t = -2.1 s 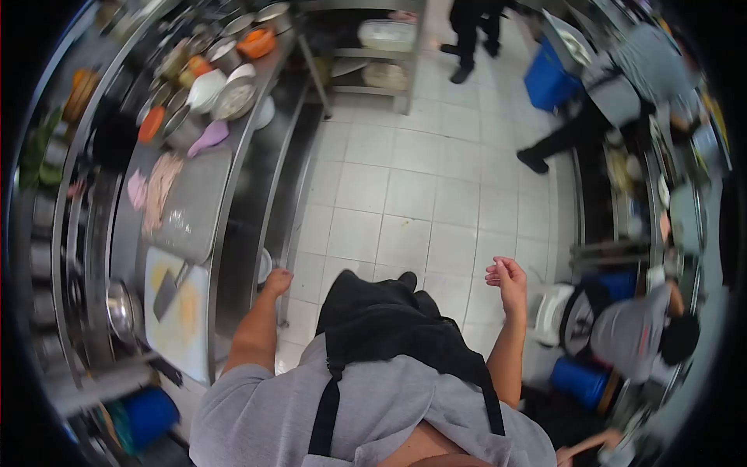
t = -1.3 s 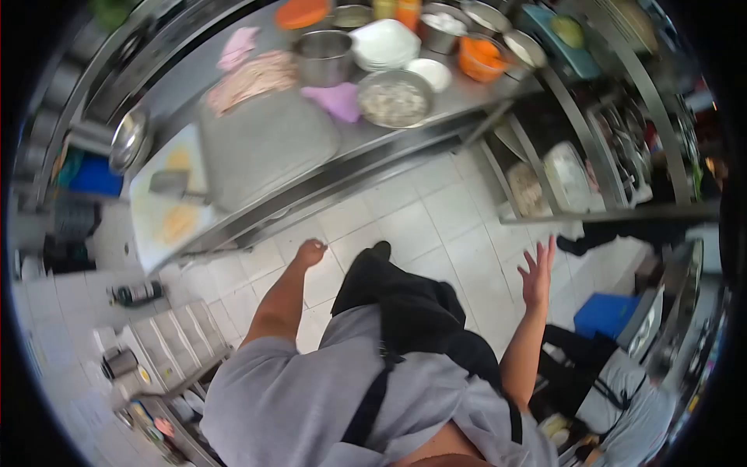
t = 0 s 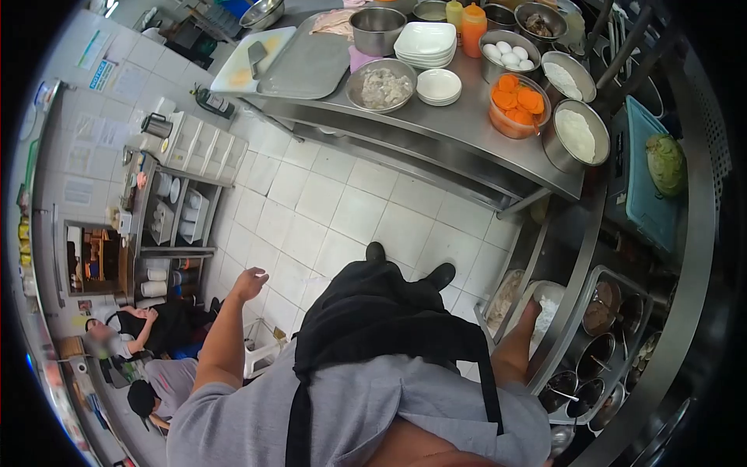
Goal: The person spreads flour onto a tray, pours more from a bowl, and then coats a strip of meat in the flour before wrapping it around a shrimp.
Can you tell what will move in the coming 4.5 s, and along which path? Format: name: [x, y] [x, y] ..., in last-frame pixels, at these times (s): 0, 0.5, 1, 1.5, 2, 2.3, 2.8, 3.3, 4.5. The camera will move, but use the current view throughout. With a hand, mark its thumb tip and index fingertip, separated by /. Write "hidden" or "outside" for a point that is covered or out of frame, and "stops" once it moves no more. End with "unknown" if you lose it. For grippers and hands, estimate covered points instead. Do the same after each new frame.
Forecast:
left hand: [267, 277]/[263, 273] [270, 272]/[266, 268] [269, 271]/[265, 268] [263, 262]/[262, 259] [237, 275]/[240, 276] [242, 297]/[246, 300] [241, 263]/[245, 267] [221, 224]/[224, 226] [217, 206]/[220, 210]
right hand: [530, 289]/[529, 291] [547, 308]/[542, 304] [549, 318]/[545, 316] [534, 304]/[523, 305] [322, 90]/[310, 102] [284, 51]/[293, 51] [300, 42]/[312, 33] [281, 82]/[286, 68] [295, 47]/[313, 35]

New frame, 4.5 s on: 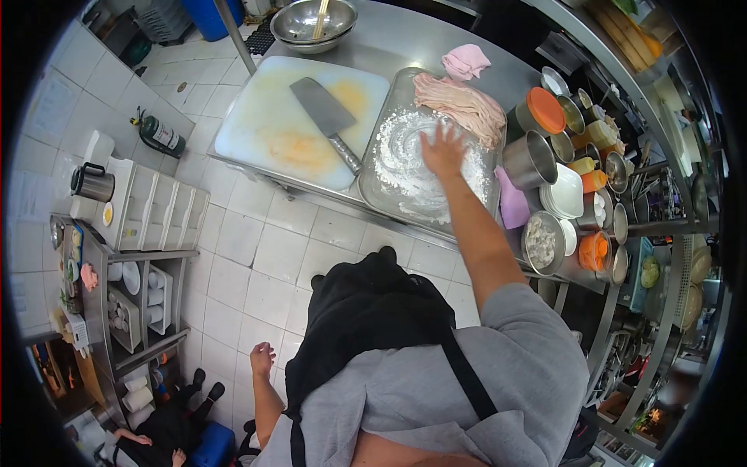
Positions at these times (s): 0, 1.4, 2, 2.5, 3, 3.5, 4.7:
left hand: [267, 342]/[267, 342] [252, 350]/[255, 351] [252, 329]/[251, 326] [328, 341]/[322, 337] [384, 332]/[377, 321] [351, 316]/[345, 313] [530, 269]/[528, 266]
right hand: [422, 135]/[442, 120] [450, 149]/[473, 146] [530, 288]/[509, 266] [470, 427]/[462, 424] [482, 415]/[475, 411] [514, 400]/[509, 393] [558, 335]/[556, 332]

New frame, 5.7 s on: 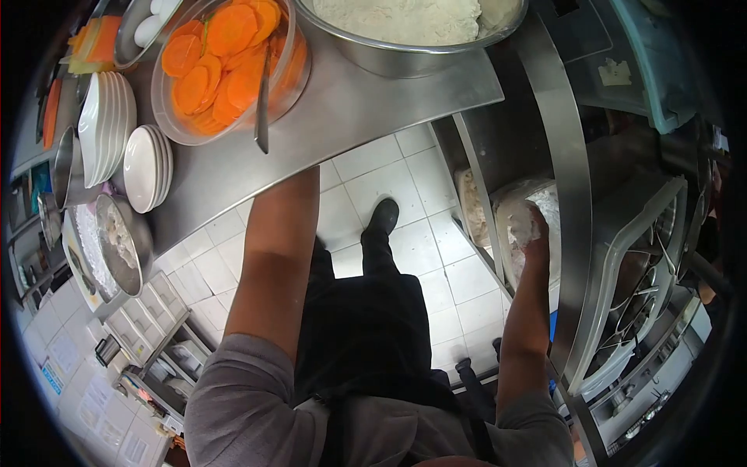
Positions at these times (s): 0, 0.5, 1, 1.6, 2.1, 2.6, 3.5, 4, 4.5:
small steel bowl: hidden [412, 203] [413, 299] [255, 388] [226, 370] [227, 360] [257, 346] [316, 314] [218, 364]
left hand: [317, 144]/[316, 140] [385, 214]/[382, 219] [384, 299]/[374, 303] [244, 395]/[245, 394] [222, 382]/[223, 379] [226, 377]/[223, 373] [247, 361]/[244, 364] [298, 325]/[290, 330] [216, 374]/[214, 377]
right hand: [528, 210]/[519, 205] [546, 228]/[538, 223] [407, 308]/[433, 282] [234, 413]/[221, 399] [379, 342]/[362, 308] [518, 208]/[518, 208] [534, 220]/[535, 206] [393, 297]/[389, 293] [189, 395]/[191, 375]

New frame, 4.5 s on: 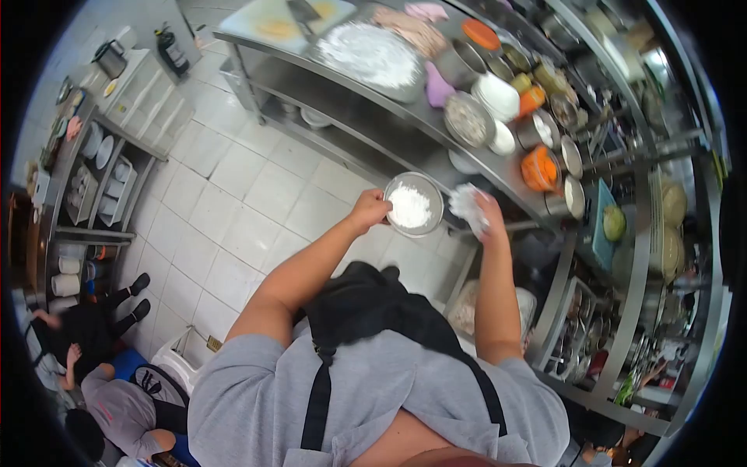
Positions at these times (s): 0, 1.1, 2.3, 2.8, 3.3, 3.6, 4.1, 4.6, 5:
small steel bowl: [412, 204] [360, 19] [367, 15] stops
left hand: [391, 206]/[384, 205] [355, 20]/[344, 21] [252, 12]/[253, 14] [348, 51]/[362, 39] [350, 63]/[362, 52] stops
right hand: [474, 191]/[460, 188] [482, 271]/[475, 263] [384, 23]/[396, 24] [366, 61]/[381, 61] [365, 66]/[377, 66] [365, 64]/[375, 68] [364, 68]/[375, 70] [370, 59]/[379, 64] [425, 20]/[430, 22]

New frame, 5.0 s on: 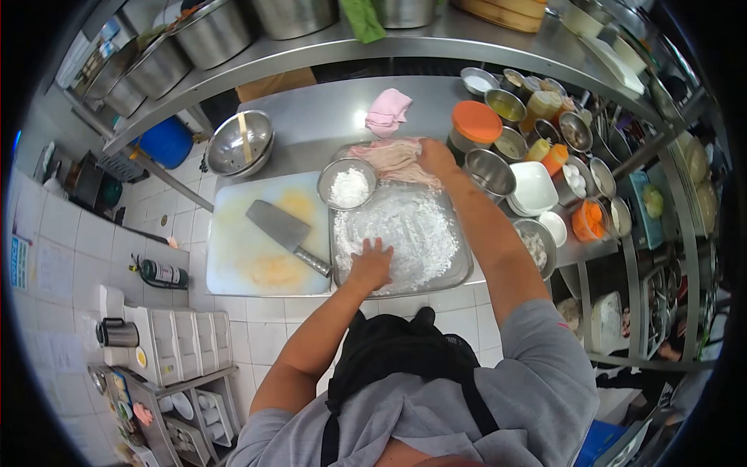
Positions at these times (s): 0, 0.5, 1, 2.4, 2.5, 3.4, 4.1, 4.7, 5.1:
left hand: [388, 283]/[391, 247] [388, 281]/[390, 248] [389, 281]/[390, 246] [495, 362]/[497, 350] [497, 356]/[497, 344] [436, 314]/[446, 291] [376, 358]/[398, 338] [348, 389]/[373, 371] [245, 382]/[258, 362]
right hand: [418, 152]/[421, 148] [417, 141]/[417, 135] [413, 149]/[417, 136] [539, 416]/[538, 411] [533, 418]/[533, 412] outside/[406, 459] outside outside outside

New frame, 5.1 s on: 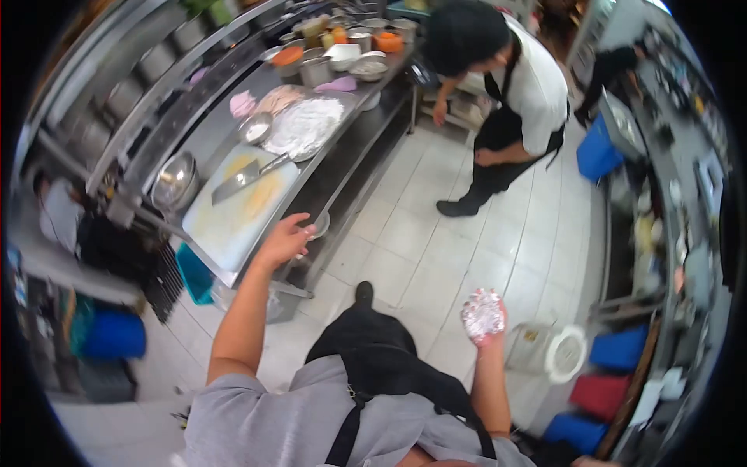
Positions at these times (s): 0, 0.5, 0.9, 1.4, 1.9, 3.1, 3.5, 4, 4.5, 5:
left hand: [313, 228]/[307, 217] [298, 150]/[296, 144] [317, 123]/[305, 118] [315, 130]/[306, 124] [310, 124]/[306, 128] [267, 92]/[266, 91] [268, 84]/[263, 84] [266, 69]/[261, 72] [313, 66]/[315, 60] [333, 57]/[337, 54]
right hand: [491, 291]/[479, 290] [423, 159]/[407, 161] [397, 100]/[385, 101] [313, 83]/[313, 90] [316, 106]/[317, 107] [321, 109]/[318, 110] [321, 107]/[319, 109] [320, 105]/[319, 108] [321, 104]/[321, 107] [356, 64]/[347, 71]

